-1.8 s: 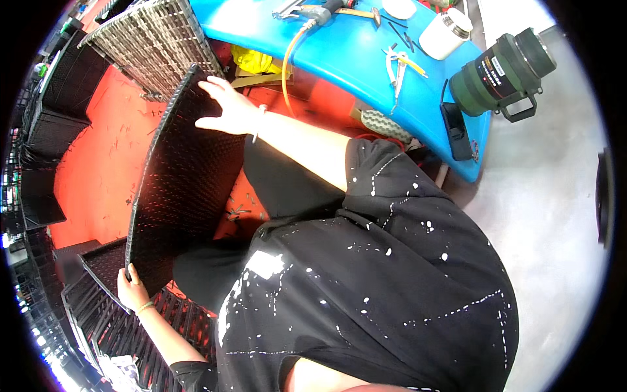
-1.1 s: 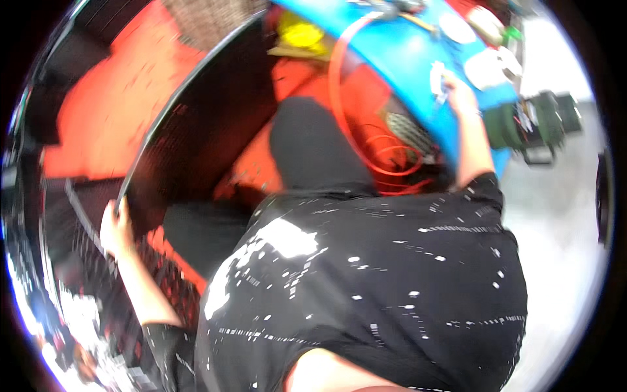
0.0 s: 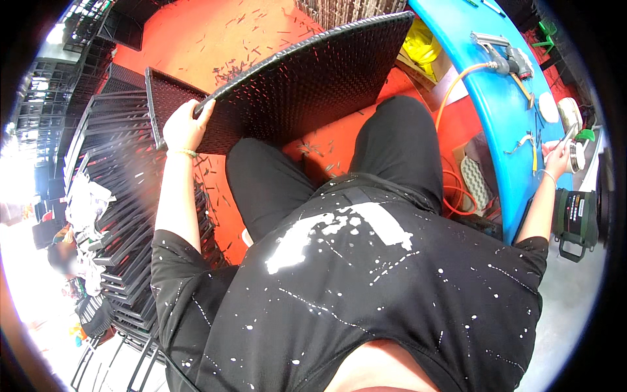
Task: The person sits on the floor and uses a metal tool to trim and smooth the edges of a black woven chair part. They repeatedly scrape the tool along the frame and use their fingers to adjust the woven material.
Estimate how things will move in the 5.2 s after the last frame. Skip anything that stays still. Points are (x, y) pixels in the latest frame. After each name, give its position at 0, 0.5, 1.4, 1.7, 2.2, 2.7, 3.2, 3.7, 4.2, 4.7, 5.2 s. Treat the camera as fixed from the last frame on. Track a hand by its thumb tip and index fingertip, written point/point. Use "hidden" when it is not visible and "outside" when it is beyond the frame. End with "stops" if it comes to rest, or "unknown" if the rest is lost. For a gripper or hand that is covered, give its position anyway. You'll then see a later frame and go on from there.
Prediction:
black woven chair panel: (286, 90) (287, 88) (283, 80) (282, 81) (281, 81) (288, 85) (293, 90) (296, 101) (293, 103) stops
long pointed metal tool: (566, 140) (400, 85) (319, 63) (319, 58) (310, 34) (325, 70) (321, 75) (333, 94) (335, 90) (334, 91) (330, 105)
left hand: (212, 102)/(199, 110) (247, 75)/(239, 68) (273, 64)/(262, 61) (273, 64)/(264, 60) (273, 63)/(263, 62) (288, 67)/(260, 77) (286, 68)/(272, 69) (285, 91)/(281, 77) (286, 94)/(282, 78) (284, 94)/(280, 80) (269, 84)/(275, 85)
right hand: (560, 141)/(557, 136) (423, 106)/(419, 111) (340, 77)/(329, 70) (339, 67)/(331, 64) (330, 50)/(325, 50) (348, 94)/(344, 89) (343, 96)/(340, 91) (352, 108)/(348, 106) (351, 100)/(342, 93) (347, 103)/(342, 94) (341, 118)/(341, 112)

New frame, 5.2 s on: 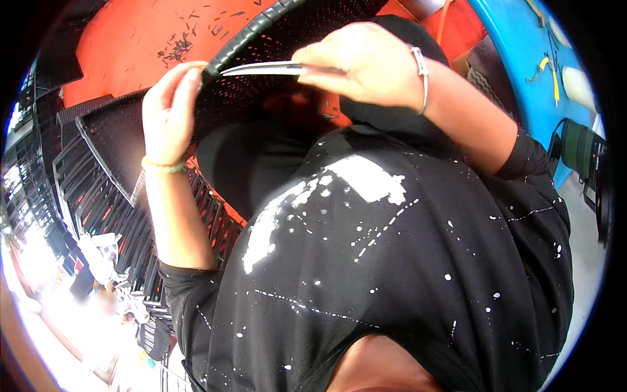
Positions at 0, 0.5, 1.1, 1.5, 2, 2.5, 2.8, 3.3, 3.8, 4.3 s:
black woven chair panel: (233, 86) (223, 89) (240, 93) (240, 104) (235, 105) (239, 105) (238, 99) (229, 92) (228, 130) (234, 133)
long pointed metal tool: (284, 69) (269, 86) (292, 53) (298, 28) (268, 34) (272, 48) (274, 11) outside (367, 39) (388, 38)
left hand: (193, 74)/(204, 68) (178, 60)/(195, 61) (213, 87)/(194, 74) (217, 86)/(192, 80) (217, 86)/(194, 82) (217, 90)/(192, 84) (217, 81)/(189, 80) (187, 103)/(166, 109) (236, 184)/(218, 178) (235, 192)/(220, 177)
right hand: (307, 82)/(305, 70) (291, 108)/(289, 99) (318, 69)/(307, 63) (315, 37)/(337, 27) (283, 42)/(321, 2) (280, 57)/(310, 16) (289, 23)/outside outside (338, 60)/(372, 56) (352, 59)/(375, 50)

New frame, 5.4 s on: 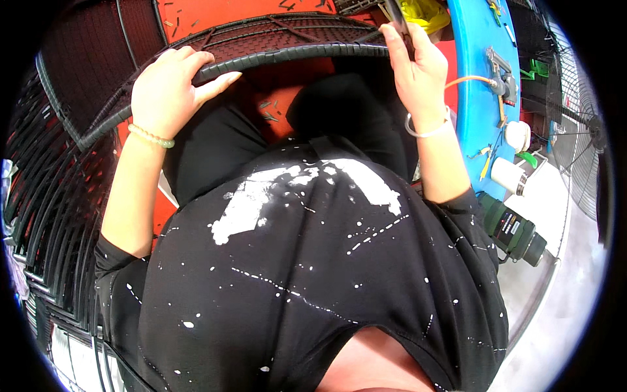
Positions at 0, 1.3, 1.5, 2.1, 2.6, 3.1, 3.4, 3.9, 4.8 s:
black woven chair panel: (255, 47) (250, 52) (245, 51) (246, 51) (244, 53) (246, 50) (242, 49) stops
long pointed metal tool: (396, 15) (319, 60) (329, 55) (324, 46) (322, 56) (308, 43) (311, 43) (311, 50) (311, 65)
left hand: (224, 76)/(205, 60) (230, 75)/(207, 60) (230, 75)/(206, 60) (232, 75)/(208, 60) (233, 77)/(209, 61) (235, 76)/(211, 61) (236, 78)/(210, 65) (235, 83)/(209, 71) unknown
right hand: (374, 32)/(383, 25) (324, 69)/(350, 55) (336, 64)/(365, 54) (333, 56)/(358, 40) (320, 69)/(351, 61) (293, 64)/(323, 36) (295, 65)/(323, 40) (285, 45)/(332, 51) (297, 73)/(320, 65)

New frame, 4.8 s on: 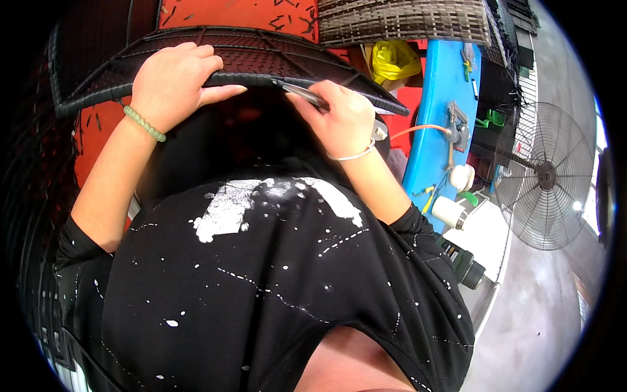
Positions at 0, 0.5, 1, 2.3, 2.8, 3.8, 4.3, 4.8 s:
black woven chair panel: (245, 60) (245, 59) (248, 62) (266, 66) (274, 59) (276, 56) (263, 75) (257, 84)
long pointed metal tool: (306, 95) (295, 88) (305, 98) (332, 89) (345, 60) (324, 61) (337, 82) (304, 107)
right hand: (291, 99)/(313, 97) (286, 93)/(298, 106) (294, 102)/(312, 101) (325, 94)/(342, 90) (342, 64)/(350, 60) (317, 68)/(327, 59) (331, 79)/(330, 70) (304, 105)/(299, 101)

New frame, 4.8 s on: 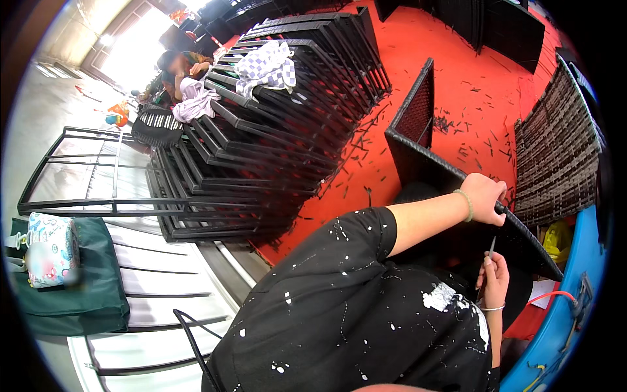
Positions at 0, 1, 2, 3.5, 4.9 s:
black woven chair panel: (462, 230) (473, 200) (476, 197) (473, 201) (470, 185)
long pointed metal tool: (488, 261) (496, 229) (498, 227) (500, 228) (493, 208)
left hand: (500, 220)/(496, 200) (473, 190)/(468, 172) (475, 184)/(470, 167) (475, 193)/(468, 175) (491, 165)/(482, 155)
right hand: (488, 259)/(485, 255) (490, 247)/(492, 226) (497, 237)/(496, 223) (500, 240)/(499, 230) (480, 226)/(497, 209)

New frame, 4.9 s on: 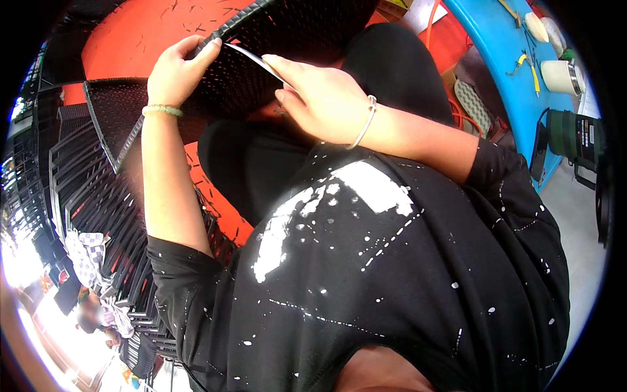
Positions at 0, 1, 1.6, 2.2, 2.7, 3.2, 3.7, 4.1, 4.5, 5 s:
black woven chair panel: (235, 78) (235, 76) (235, 73) (237, 76) (249, 78) (243, 69) stops
long pointed metal tool: (266, 67) (267, 62) (260, 67) (276, 59) (287, 52) (261, 35) (254, 29) (249, 30) (237, 33) (284, 71)
left hand: (218, 44)/(209, 48) (221, 44)/(210, 48) (220, 43)/(205, 48) (224, 45)/(208, 45) (228, 44)/(211, 49) (227, 35)/(211, 38) (226, 32)/(210, 38) stops
right hand: (282, 95)/(271, 58) (283, 83)/(269, 60) (274, 86)/(258, 68) (295, 84)/(271, 50) (316, 71)/(282, 43) (299, 51)/(240, 32) (282, 36)/(238, 24) (285, 37)/(237, 28) (258, 41)/(245, 29) (329, 76)/(293, 62)

